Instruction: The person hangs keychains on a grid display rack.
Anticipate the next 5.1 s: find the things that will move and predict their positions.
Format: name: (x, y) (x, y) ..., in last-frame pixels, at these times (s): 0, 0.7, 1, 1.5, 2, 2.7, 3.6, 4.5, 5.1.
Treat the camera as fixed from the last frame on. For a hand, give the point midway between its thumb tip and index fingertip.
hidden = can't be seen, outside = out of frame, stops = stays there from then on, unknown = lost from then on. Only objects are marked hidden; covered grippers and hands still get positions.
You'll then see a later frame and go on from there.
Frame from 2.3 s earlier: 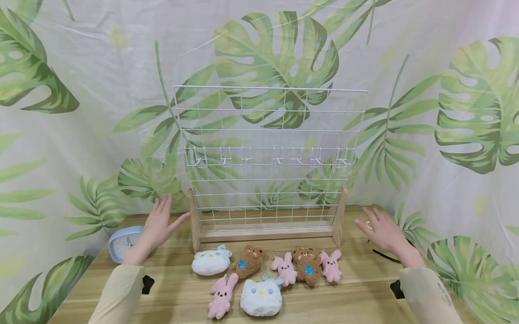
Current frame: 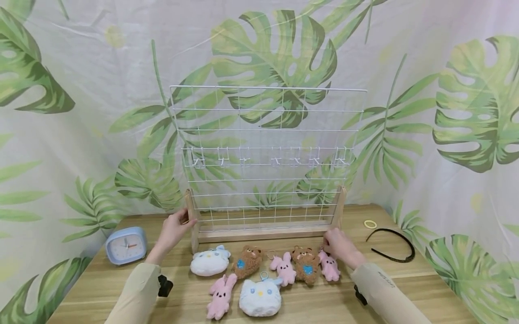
pink bunny plush keychain: (329, 266) (332, 267) (333, 267) (337, 233) (345, 203) (341, 190) (337, 194) stops
right hand: (316, 245) (325, 236) (330, 234) (338, 213) (344, 177) (339, 160) (339, 164) (300, 235) (291, 244)

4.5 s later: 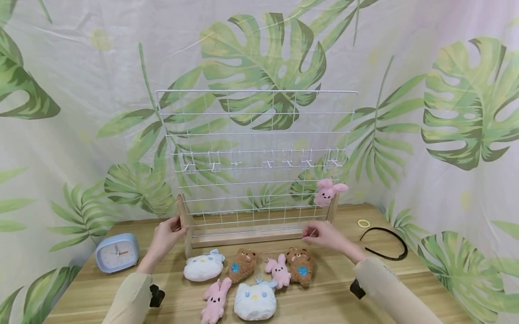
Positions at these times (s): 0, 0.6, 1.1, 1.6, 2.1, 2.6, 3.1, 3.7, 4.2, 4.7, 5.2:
brown bear plush keychain: (301, 266) (301, 267) (301, 267) (300, 266) (304, 267) (309, 222) (309, 194) (306, 193) stops
right hand: (294, 237) (286, 246) (287, 245) (292, 236) (299, 230) (305, 199) (306, 165) (303, 163) (303, 189) (273, 243) (260, 251)

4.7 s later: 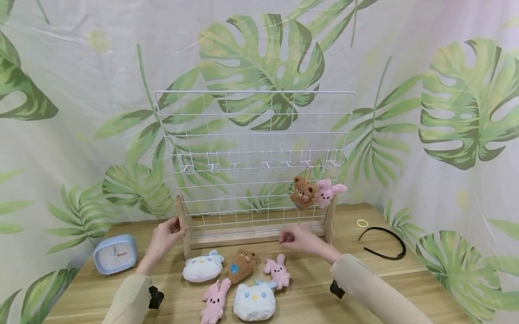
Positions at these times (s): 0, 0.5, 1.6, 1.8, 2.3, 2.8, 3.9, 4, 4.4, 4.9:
pink bunny plush keychain: (278, 272) (278, 272) (282, 273) (281, 267) (284, 234) (288, 194) (282, 194) stops
right hand: (272, 243) (259, 251) (267, 240) (271, 234) (279, 204) (283, 166) (272, 200) (265, 217) (254, 248) (250, 252)

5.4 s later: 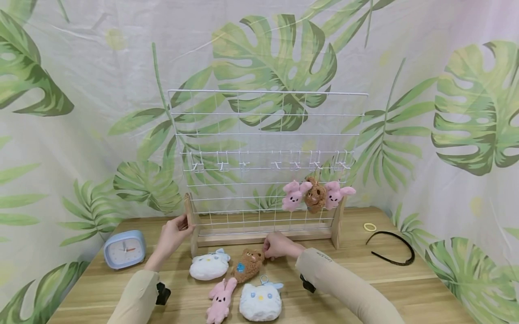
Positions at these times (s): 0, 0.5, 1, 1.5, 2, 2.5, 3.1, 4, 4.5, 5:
brown bear plush keychain: (248, 265) (249, 265) (250, 264) (269, 244) (277, 220) (274, 202) (275, 195) stops
right hand: (257, 254) (258, 242) (254, 234) (257, 222) (270, 188) (270, 168) (268, 164) (247, 207) (219, 240) (208, 250)

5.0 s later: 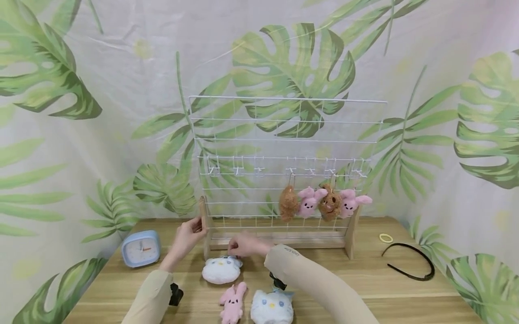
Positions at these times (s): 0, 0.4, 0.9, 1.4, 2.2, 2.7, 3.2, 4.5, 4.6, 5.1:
white cat plush keychain: (221, 270) (221, 271) (220, 273) (220, 273) (221, 273) (221, 273) (239, 256) (265, 198) (261, 197) (266, 199)
right hand: (221, 252) (219, 255) (218, 254) (218, 253) (220, 256) (219, 246) (222, 232) (251, 169) stops

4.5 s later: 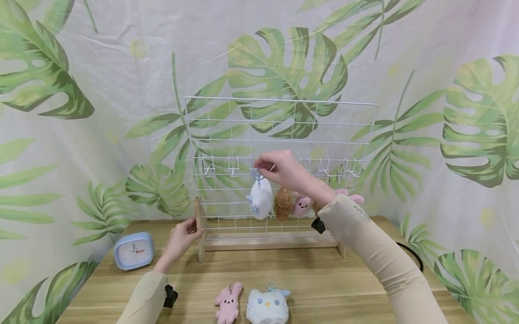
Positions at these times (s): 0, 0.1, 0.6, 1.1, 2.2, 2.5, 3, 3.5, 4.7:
right hand: (247, 169) (247, 168) (248, 168) (248, 169) (246, 261) (240, 275) (235, 282) (235, 282) (228, 259)

